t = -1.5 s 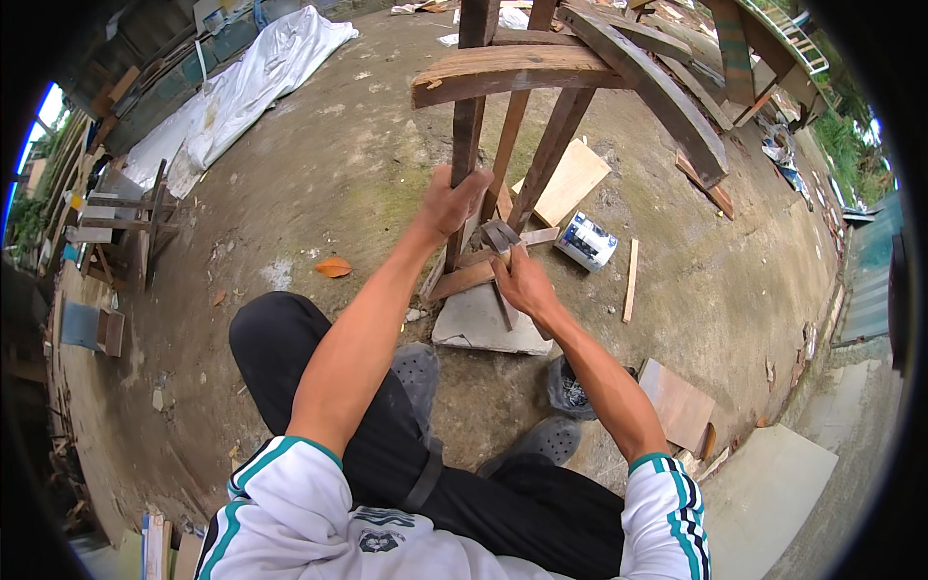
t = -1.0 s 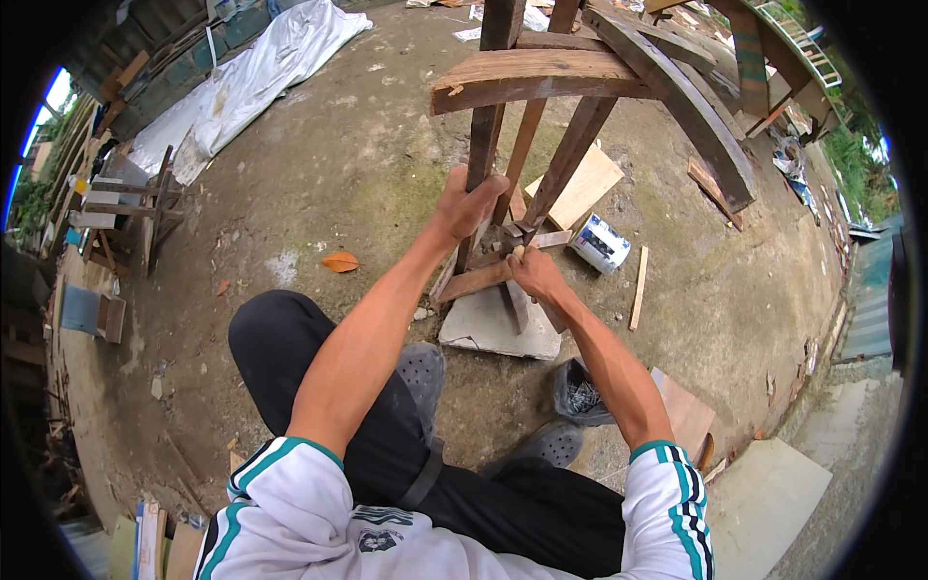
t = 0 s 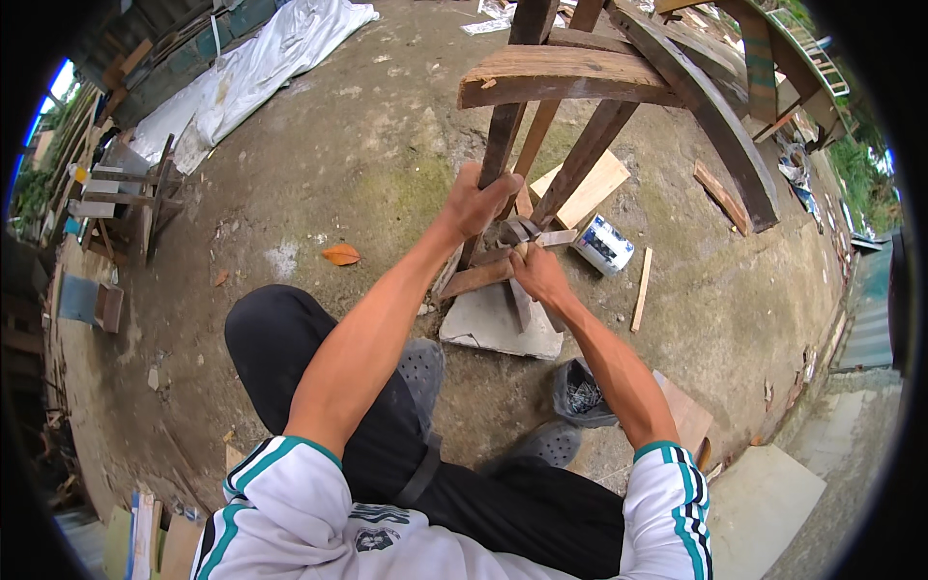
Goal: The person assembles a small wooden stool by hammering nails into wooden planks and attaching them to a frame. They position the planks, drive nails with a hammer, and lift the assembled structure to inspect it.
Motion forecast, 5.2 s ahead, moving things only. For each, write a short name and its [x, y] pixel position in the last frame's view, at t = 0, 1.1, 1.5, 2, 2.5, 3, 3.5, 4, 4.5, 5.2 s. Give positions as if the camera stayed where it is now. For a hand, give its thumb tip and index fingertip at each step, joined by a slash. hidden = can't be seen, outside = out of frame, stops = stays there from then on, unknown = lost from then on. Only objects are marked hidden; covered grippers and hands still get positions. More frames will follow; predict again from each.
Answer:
wooden stool frame: [536, 136] [539, 138] [539, 134] [539, 138] [541, 136] [537, 134] [541, 138] [544, 155] [538, 164] [537, 164]
claw hammer with wooden handle: [523, 251] [550, 282] [561, 276] [543, 277] [545, 280] [564, 276] [592, 300] [613, 354] stops
left hand: [520, 178]/[500, 200] [523, 174]/[506, 194] [520, 176]/[503, 197] [516, 181]/[498, 201] [514, 177]/[491, 199] [517, 176]/[496, 196] [515, 166]/[492, 190] [509, 176]/[503, 192] [502, 183]/[497, 201] [501, 191]/[496, 208]
right hand: [512, 251]/[525, 259] [540, 285]/[545, 288] [551, 276]/[556, 292] [534, 283]/[537, 279] [538, 286]/[543, 285] [553, 284]/[559, 289] [586, 308]/[596, 311] [615, 353]/[623, 344] [583, 397]/[582, 396] [570, 394]/[569, 394]

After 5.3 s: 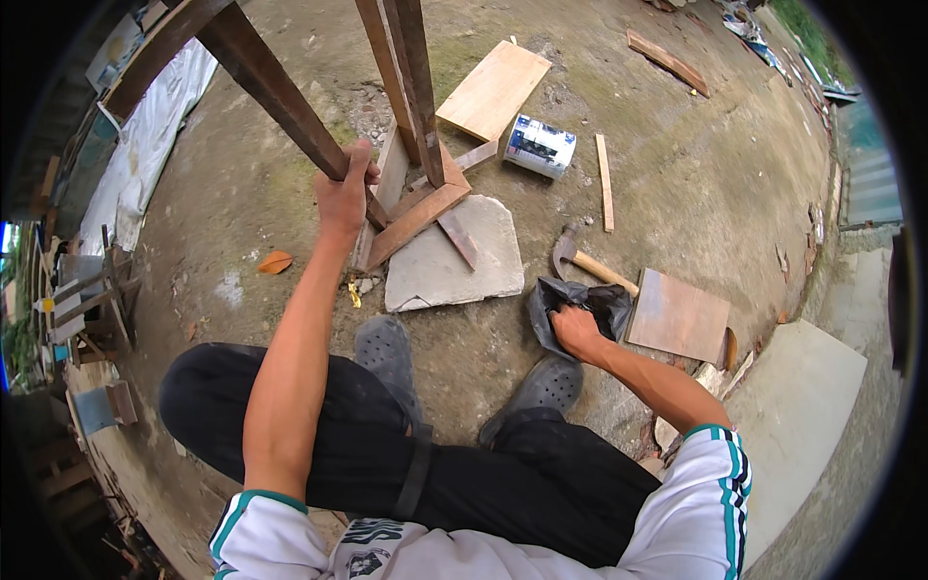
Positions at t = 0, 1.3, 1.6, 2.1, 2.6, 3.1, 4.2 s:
right hand: [558, 322]/[558, 321] [576, 315]/[574, 310] [569, 322]/[574, 320] [573, 300]/[567, 301] [583, 317]/[576, 315] [568, 328]/[572, 322] [573, 307]/[559, 297]

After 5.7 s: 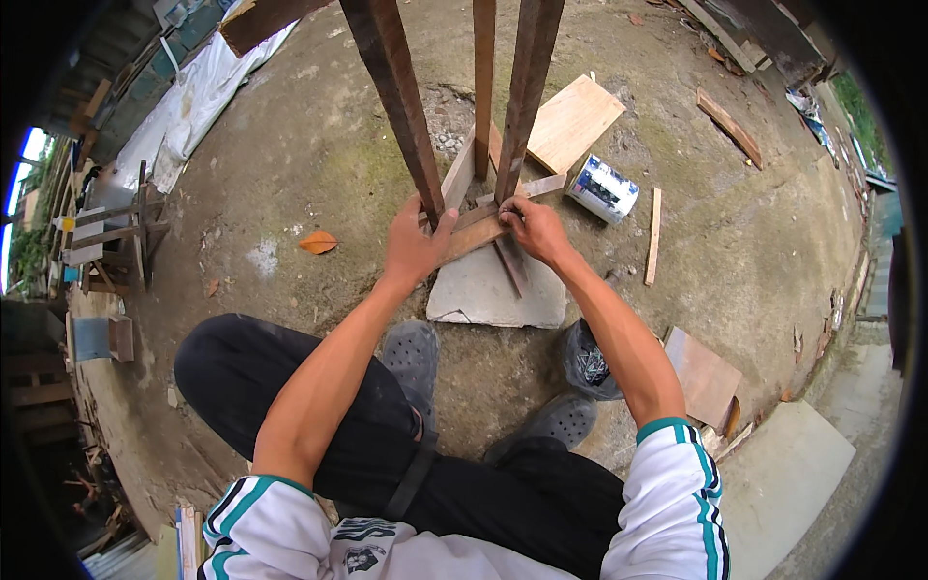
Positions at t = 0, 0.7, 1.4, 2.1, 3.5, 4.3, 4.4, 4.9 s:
wooden stool frame: [483, 99] [478, 86] [481, 94] [480, 91] [481, 101] [483, 120] stops
claw hammer with wooden handle: hidden hidden [620, 308] [621, 279] [573, 254] stops
small metal nail: [506, 215] [496, 214] [485, 220] [485, 217] hidden hidden hidden hidden
left hand: [452, 209]/[435, 198] [498, 220]/[493, 212] [496, 217]/[491, 214] [494, 216]/[493, 213] [489, 231]/[489, 222] [494, 239]/[497, 232] stops
right hand: [506, 215]/[505, 211] [510, 221]/[500, 208] [616, 317]/[626, 303] [620, 289]/[628, 276] [555, 256]/[563, 268] stops

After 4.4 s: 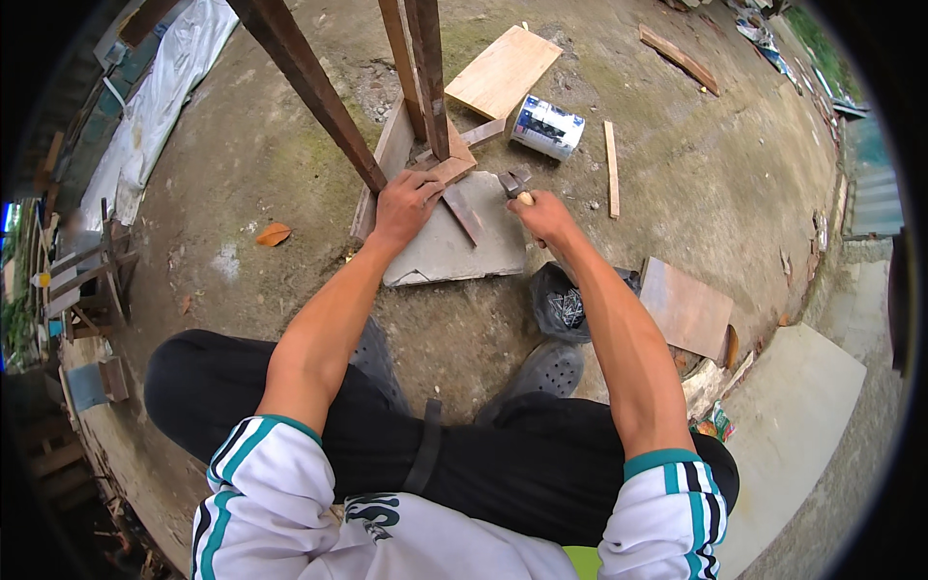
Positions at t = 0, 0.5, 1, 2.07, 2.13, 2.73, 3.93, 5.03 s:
wooden stool frame: [407, 81] [408, 86] [410, 85] [409, 87] [410, 86] [406, 80] [397, 64] [407, 61]
claw hammer with wooden handle: [526, 199] [523, 199] [525, 198] [550, 204] [553, 205] [572, 232] [576, 237] [481, 160]
left hand: [438, 194]/[440, 187] [438, 190]/[433, 187] [435, 197]/[433, 189] [433, 197]/[433, 192] [433, 198]/[434, 192] [438, 191]/[434, 184] [433, 170]/[430, 166] [433, 175]/[434, 166]
right hand: [509, 206]/[522, 216] [507, 205]/[522, 219] [509, 205]/[521, 218] [529, 209]/[539, 217] [540, 215]/[549, 221] [560, 236]/[572, 249] [568, 241]/[577, 257] [473, 171]/[485, 159]

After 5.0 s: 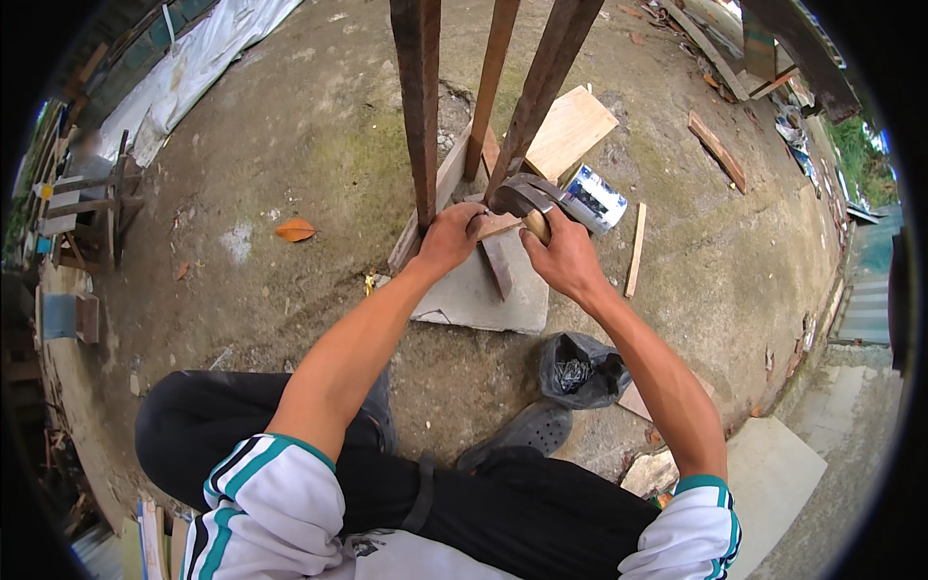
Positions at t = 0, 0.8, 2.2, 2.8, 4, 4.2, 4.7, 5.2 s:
wooden stool frame: [484, 99] [485, 101] [483, 103] [485, 102] [483, 95] [489, 90] [507, 78] [561, 115]
claw hammer with wooden handle: [536, 223] [520, 222] [516, 218] [516, 217] [511, 221] [505, 220] [503, 227] [530, 235]
left hand: [478, 220]/[481, 210] [479, 222]/[481, 213] [477, 225]/[480, 214] [477, 227]/[479, 216] [471, 229]/[482, 221] [470, 240]/[472, 237] [433, 220]/[404, 202] [444, 222]/[451, 208]
right hand: [528, 233]/[539, 223] [513, 236]/[528, 227] [510, 227]/[523, 219] [507, 226]/[523, 215] [506, 232]/[523, 220] [501, 232]/[517, 222] [497, 240]/[513, 228] [512, 232]/[524, 230]

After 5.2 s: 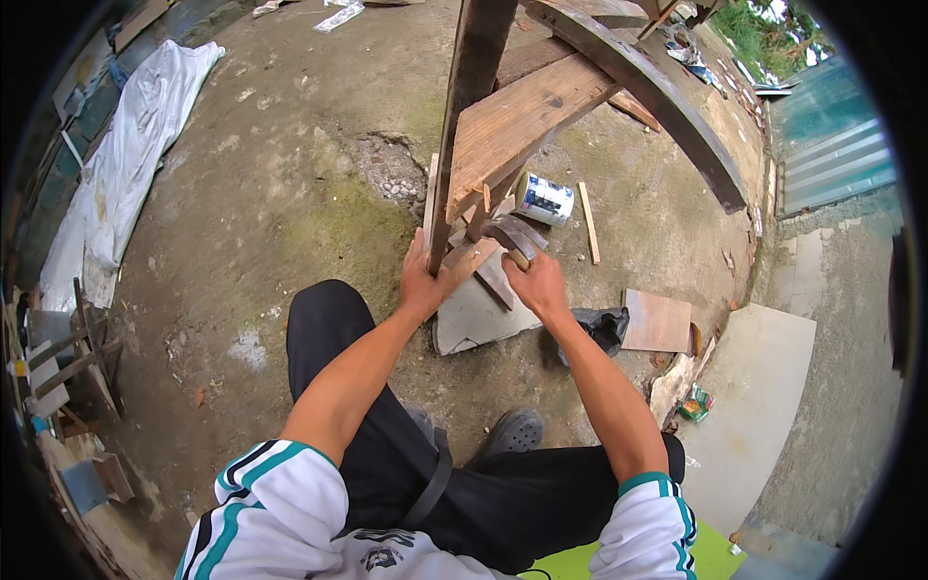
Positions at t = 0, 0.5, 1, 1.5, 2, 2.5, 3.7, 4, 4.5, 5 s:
wooden stool frame: [508, 145] [491, 146] [486, 151] [501, 151] [500, 149] [488, 143] [477, 143] [472, 145] [488, 139] [486, 139]
claw hammer with wooden handle: [519, 257] [517, 253] [522, 254] [516, 266] [508, 259] [496, 254] [505, 250] [504, 244] [511, 259] [504, 258]
left hand: [440, 266]/[440, 252] [438, 274]/[439, 260] [439, 269]/[440, 258] [444, 269]/[445, 257] [445, 271]/[449, 259] [442, 267]/[442, 256] [438, 267]/[424, 223] [435, 270]/[421, 226] [442, 267]/[431, 223] [439, 267]/[422, 224]

